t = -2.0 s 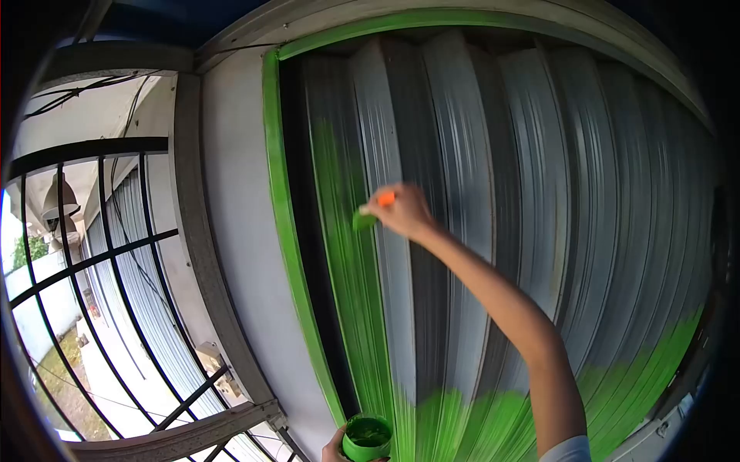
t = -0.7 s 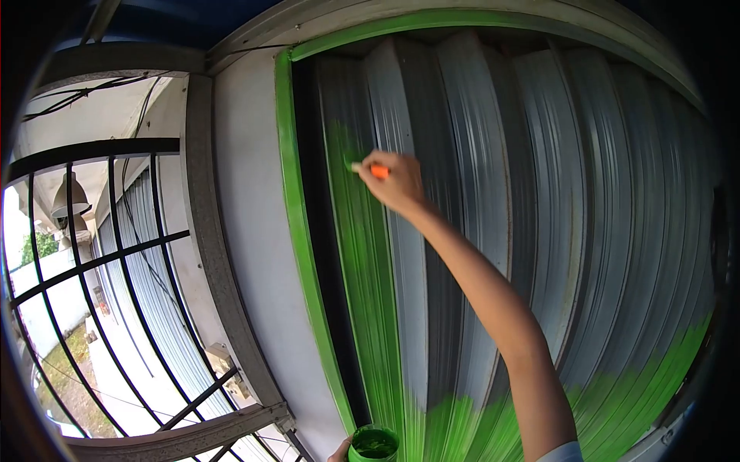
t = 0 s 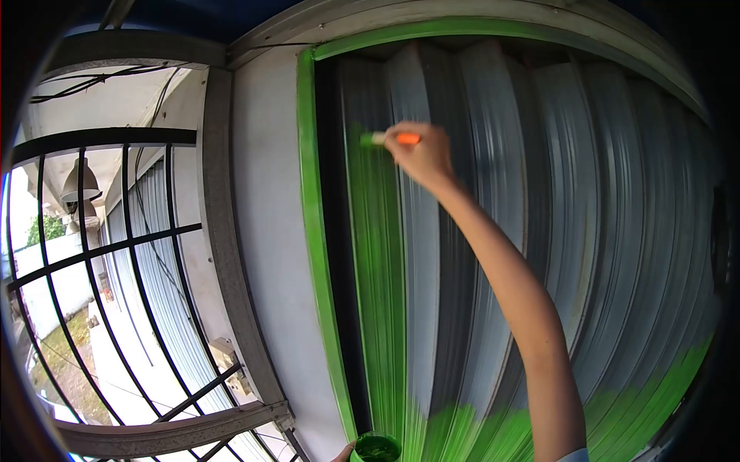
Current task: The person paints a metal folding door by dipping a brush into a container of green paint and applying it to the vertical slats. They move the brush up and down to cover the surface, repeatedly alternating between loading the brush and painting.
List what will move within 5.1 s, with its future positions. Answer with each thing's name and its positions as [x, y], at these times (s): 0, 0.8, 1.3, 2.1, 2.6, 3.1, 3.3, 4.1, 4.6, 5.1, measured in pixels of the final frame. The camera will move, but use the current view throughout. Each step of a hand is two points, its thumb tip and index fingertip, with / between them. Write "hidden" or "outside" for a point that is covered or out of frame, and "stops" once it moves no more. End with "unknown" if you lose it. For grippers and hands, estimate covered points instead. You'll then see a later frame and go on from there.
paintbrush with orange-tipped handle: [387, 139] [393, 178] [403, 273] [408, 278] [437, 431] outside outside outside [392, 453] [437, 341]
green paint container: [376, 452] [373, 460] [370, 455] outside outside outside outside outside outside [362, 451]
left hand: outside/[365, 438] outside/[364, 443] outside/[356, 435] outside/[356, 447] outside/[335, 444] outside/[360, 456] outside/[361, 456] outside outside/[348, 459] outside/[347, 432]
right hand: [380, 137]/[385, 142] [387, 174]/[395, 178] [402, 281]/[397, 272] [408, 282]/[410, 279] [454, 427]/[444, 422] outside outside outside [389, 444]/[388, 454] [465, 327]/[445, 332]

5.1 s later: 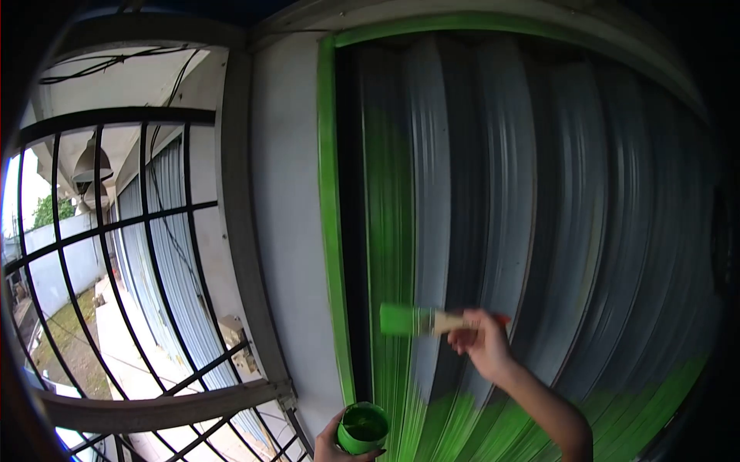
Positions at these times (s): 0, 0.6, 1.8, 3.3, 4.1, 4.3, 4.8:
paintbrush with orange-tipped handle: [444, 322] [425, 123] [418, 191] [405, 141] [416, 159] [412, 228] [405, 340]
green paint container: [363, 430] [369, 420] [369, 428] [369, 434] [369, 446] [370, 448] [370, 453]
left hand: [378, 452]/[350, 410] [383, 448]/[354, 410] [382, 453]/[358, 418] [382, 459]/[355, 424] outside/[358, 428] outside/[360, 430] outside/[364, 438]
right hand: [471, 310]/[452, 314] [427, 119]/[421, 123] [416, 188]/[416, 193] [399, 139]/[404, 145] [410, 161]/[412, 167] [410, 230]/[405, 223] [403, 347]/[400, 342]

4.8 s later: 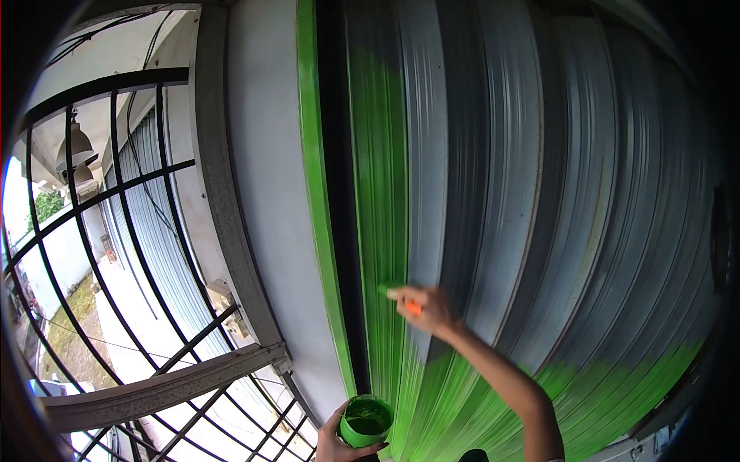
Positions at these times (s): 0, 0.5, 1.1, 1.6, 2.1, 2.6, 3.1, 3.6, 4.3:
paintbrush with orange-tipped handle: [399, 297] [398, 257] [401, 225] [412, 344] [418, 441] [409, 448] [413, 448] [412, 451] [397, 456]
green paint container: [365, 423] [365, 425] [366, 423] [357, 424] [342, 432] [358, 439] [362, 438] [367, 443] [371, 448]
left hand: [387, 445]/[358, 405] [384, 449]/[356, 407] [380, 446]/[355, 404] [377, 445]/[345, 403] [349, 447]/[324, 405] [356, 450]/[350, 415] [363, 450]/[366, 420] [368, 457]/[369, 424] outside/[366, 420]
right hand: [397, 304]/[394, 299] [396, 265]/[392, 255] [400, 230]/[395, 216] [425, 343]/[417, 340] [438, 444]/[422, 436] [413, 454]/[402, 443] [417, 456]/[410, 446] [415, 459]/[409, 449] outside/[403, 455]

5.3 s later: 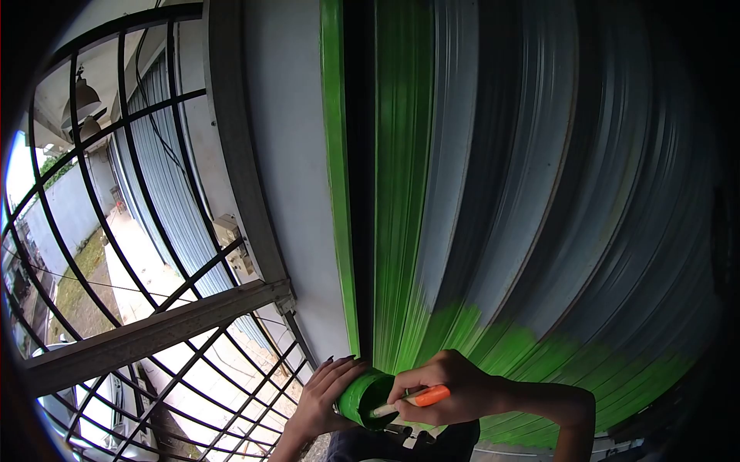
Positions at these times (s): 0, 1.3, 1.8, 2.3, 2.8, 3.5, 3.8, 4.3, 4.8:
paintbrush with orange-tipped handle: [400, 404] [402, 410] [390, 399] [418, 368] [435, 345] outside [438, 20] outside outside
green paint container: [367, 396] [371, 397] [367, 394] [371, 375] [374, 359] [398, 183] [384, 210] [394, 214] [399, 234]
left hand: [366, 415]/[362, 366] [369, 412]/[373, 369] [366, 409]/[365, 364] [381, 403]/[357, 343] [393, 388]/[368, 327] [419, 192]/[399, 162] [400, 230]/[384, 191] [407, 237]/[393, 203] [407, 257]/[394, 224]
right hand: [402, 411]/[406, 407] [399, 417]/[405, 411] [387, 408]/[398, 400] [414, 369]/[408, 365] [441, 339]/[428, 339] outside [439, 17]/[435, 24] outside outside

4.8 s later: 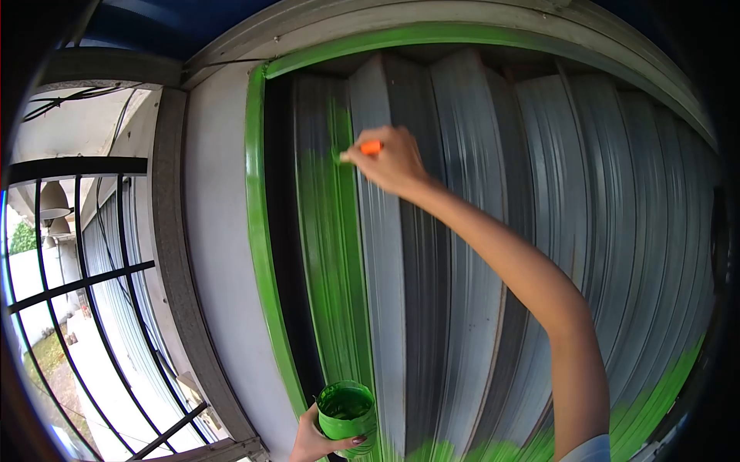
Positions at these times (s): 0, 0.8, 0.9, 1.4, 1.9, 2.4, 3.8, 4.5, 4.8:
paintbrush with orange-tipped handle: [353, 154] [349, 129] [349, 172] [365, 370] [339, 111] [352, 380] [394, 361] outside outside
green paint container: [348, 418] [337, 452] [337, 457] outside outside outside outside outside outside
left hand: [358, 439]/[343, 408] outside/[336, 441] outside/[333, 444] outside outside outside outside outside outside
right hand: [352, 151]/[365, 166] [343, 126]/[353, 137] [339, 170]/[352, 177] [360, 371]/[372, 376] [331, 113]/[339, 118] [352, 385]/[357, 384] [403, 377]/[391, 371] outside outside

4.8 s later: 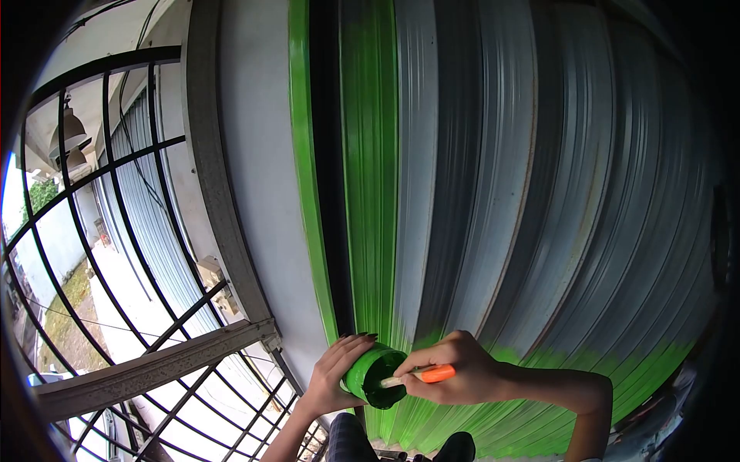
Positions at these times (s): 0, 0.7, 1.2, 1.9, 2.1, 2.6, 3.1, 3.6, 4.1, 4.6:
paintbrush with orange-tipped handle: [405, 379] [410, 386] [404, 385] [412, 371] [431, 345] [445, 115] outside outside [374, 43] outside
green paint container: [375, 374] [379, 378] [382, 385] [381, 383] [375, 371] [373, 332] [350, 319] [349, 319] [356, 329] [340, 327]
left hand: [376, 393]/[370, 342] [374, 394]/[378, 346] [381, 404]/[381, 352] [380, 404]/[376, 351] [386, 398]/[367, 342] [388, 361]/[370, 315] [363, 354]/[344, 309] [360, 357]/[342, 310] [366, 365]/[349, 319] [353, 369]/[337, 325]
right hand: [407, 380]/[405, 377] [414, 393]/[410, 386] [404, 386]/[404, 385] [413, 370]/[408, 373] [439, 330]/[427, 339] [463, 105]/[449, 110] outside outside [374, 35]/[374, 45] outside

